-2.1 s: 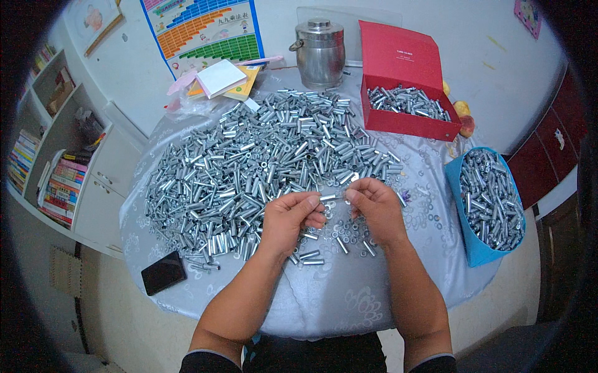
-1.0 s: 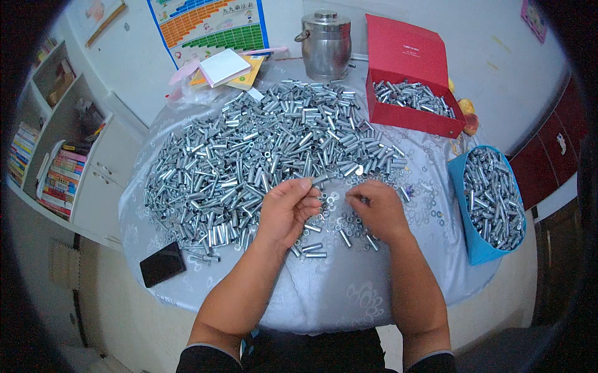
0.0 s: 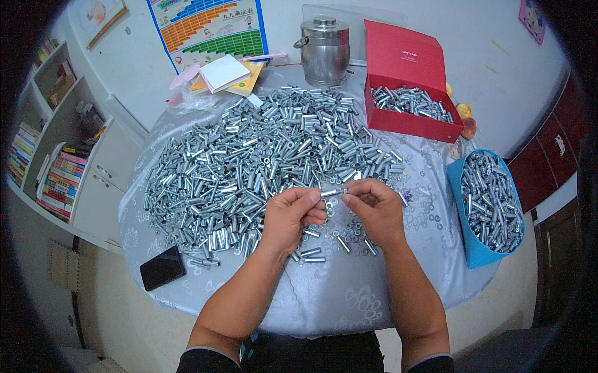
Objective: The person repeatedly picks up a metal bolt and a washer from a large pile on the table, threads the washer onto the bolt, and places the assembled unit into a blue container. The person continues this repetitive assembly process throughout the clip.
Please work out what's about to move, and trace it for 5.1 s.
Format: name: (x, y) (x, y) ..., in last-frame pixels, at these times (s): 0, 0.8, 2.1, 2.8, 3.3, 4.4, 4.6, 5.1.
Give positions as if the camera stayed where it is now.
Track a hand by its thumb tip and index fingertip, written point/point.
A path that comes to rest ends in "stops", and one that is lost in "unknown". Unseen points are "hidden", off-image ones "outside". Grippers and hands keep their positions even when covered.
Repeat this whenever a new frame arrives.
metal bolt with sleeve: (329, 193) (334, 199) (332, 196) (331, 197) (330, 196) (427, 221) (455, 234) (504, 211)
small metal nut: (344, 191) (349, 197) (345, 195) (343, 196) (341, 196) (436, 226) (462, 239) hidden
right hand: (346, 199)/(349, 192) (350, 193)/(350, 202) (348, 195)/(347, 202) (346, 196)/(346, 205) (347, 193)/(346, 201) (431, 232)/(435, 221) (459, 239)/(458, 233) (503, 219)/(506, 210)

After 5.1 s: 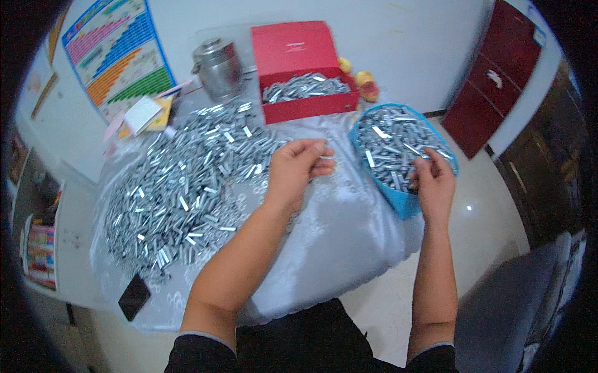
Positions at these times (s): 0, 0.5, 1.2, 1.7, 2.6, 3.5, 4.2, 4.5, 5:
thin metal bolt: hidden hidden hidden (221, 205) (232, 193) (235, 194) (237, 200) (233, 200) (229, 198)
metal bolt sleeve: hidden hidden hidden (243, 183) (259, 227) (262, 178) (252, 190) (241, 195) (237, 194)
left hand: (318, 146)/(322, 146) (200, 184)/(204, 181) (191, 194)/(192, 190) (226, 205)/(225, 195) (224, 203)/(224, 199) (226, 204)/(227, 200) (230, 206)/(232, 201) (228, 203)/(230, 196) (231, 202)/(233, 193)
right hand: (417, 161)/(421, 152) (293, 159)/(296, 155) (234, 192)/(242, 189) (236, 196)/(239, 194) (262, 228)/(263, 218) (261, 181)/(258, 171) (257, 192)/(253, 186) (250, 190)/(248, 187) (248, 190)/(245, 190)

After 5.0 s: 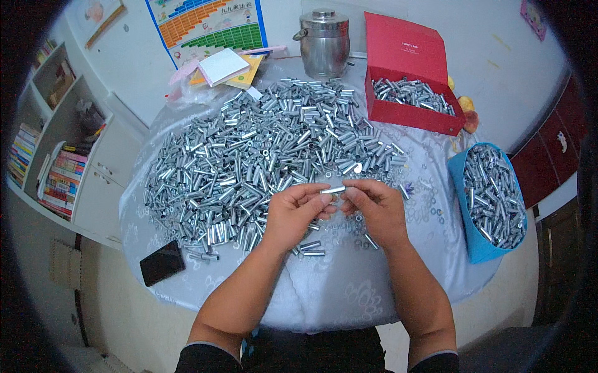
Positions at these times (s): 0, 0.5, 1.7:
thin metal bolt: (323, 192) (312, 180) (327, 192)
metal bolt sleeve: (334, 190) (319, 178) (333, 191)
left hand: (324, 198)/(328, 187) (306, 183)/(309, 179) (319, 191)/(324, 189)

